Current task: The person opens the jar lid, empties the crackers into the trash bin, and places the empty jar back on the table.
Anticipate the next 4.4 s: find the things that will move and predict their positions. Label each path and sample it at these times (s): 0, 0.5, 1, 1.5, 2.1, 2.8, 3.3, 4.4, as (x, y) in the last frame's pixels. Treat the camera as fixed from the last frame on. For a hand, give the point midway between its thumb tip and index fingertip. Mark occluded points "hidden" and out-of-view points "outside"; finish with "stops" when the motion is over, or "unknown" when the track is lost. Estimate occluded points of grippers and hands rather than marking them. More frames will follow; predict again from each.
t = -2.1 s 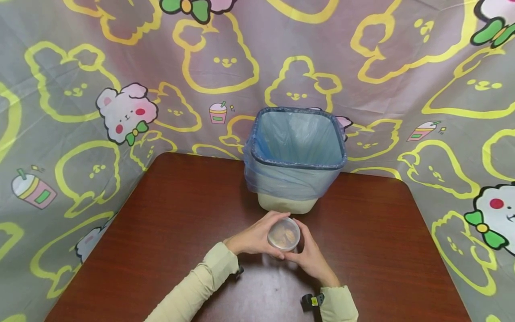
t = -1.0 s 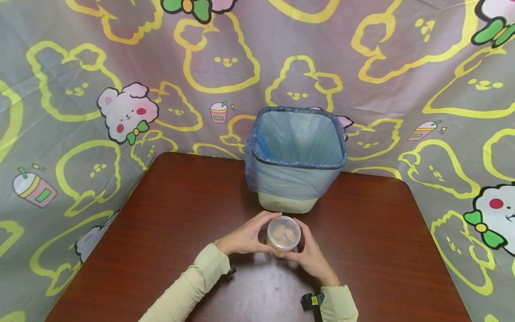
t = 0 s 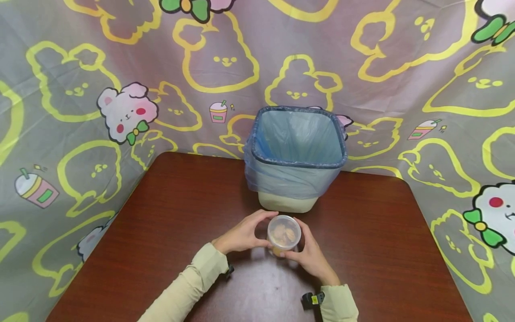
left hand: (275, 231) (277, 232) (285, 234) (289, 236) (288, 237) (284, 236) (278, 233) (272, 230)

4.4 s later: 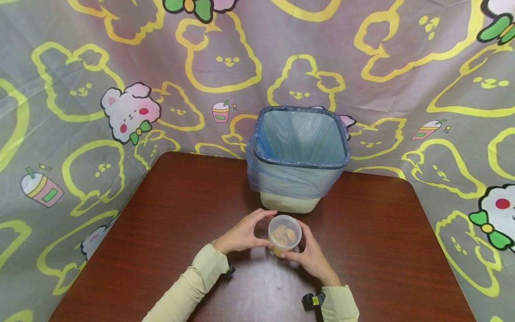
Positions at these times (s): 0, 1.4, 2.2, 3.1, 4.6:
left hand: (274, 230) (289, 236) (282, 235) (274, 232) (283, 234)

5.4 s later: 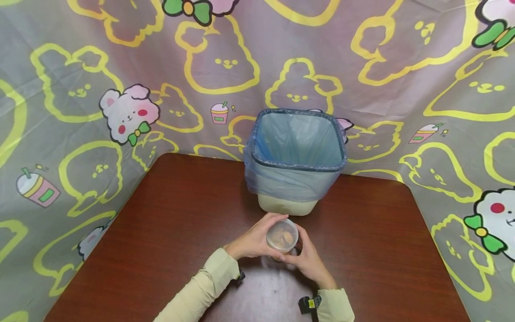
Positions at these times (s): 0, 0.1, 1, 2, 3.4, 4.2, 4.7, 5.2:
left hand: (285, 238) (285, 238) (285, 238) (276, 237) (268, 233) (275, 234) (280, 235) (284, 236)

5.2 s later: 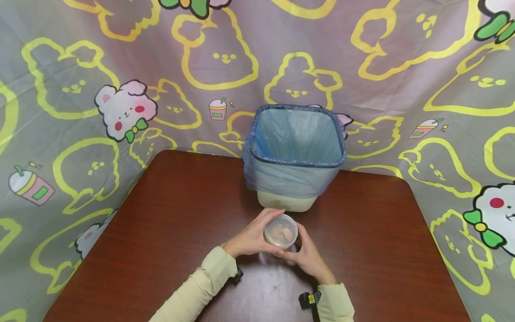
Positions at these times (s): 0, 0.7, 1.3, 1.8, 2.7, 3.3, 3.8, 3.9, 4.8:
left hand: (283, 233) (285, 235) (282, 234) (277, 233) (270, 231) (268, 230) (269, 230) (269, 230) (276, 231)

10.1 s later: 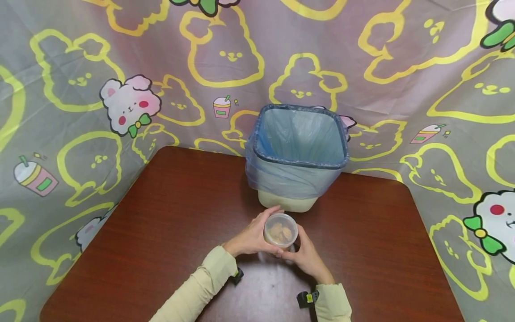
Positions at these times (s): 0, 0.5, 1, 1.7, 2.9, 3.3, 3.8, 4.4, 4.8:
clear round plastic jar lid: (281, 230) (281, 229) (278, 228) (273, 227) (263, 227) (260, 225) (254, 223) (246, 222) (239, 221)
left hand: (281, 230) (283, 232) (281, 230) (276, 228) (266, 228) (262, 226) (257, 226) (250, 225) (244, 225)

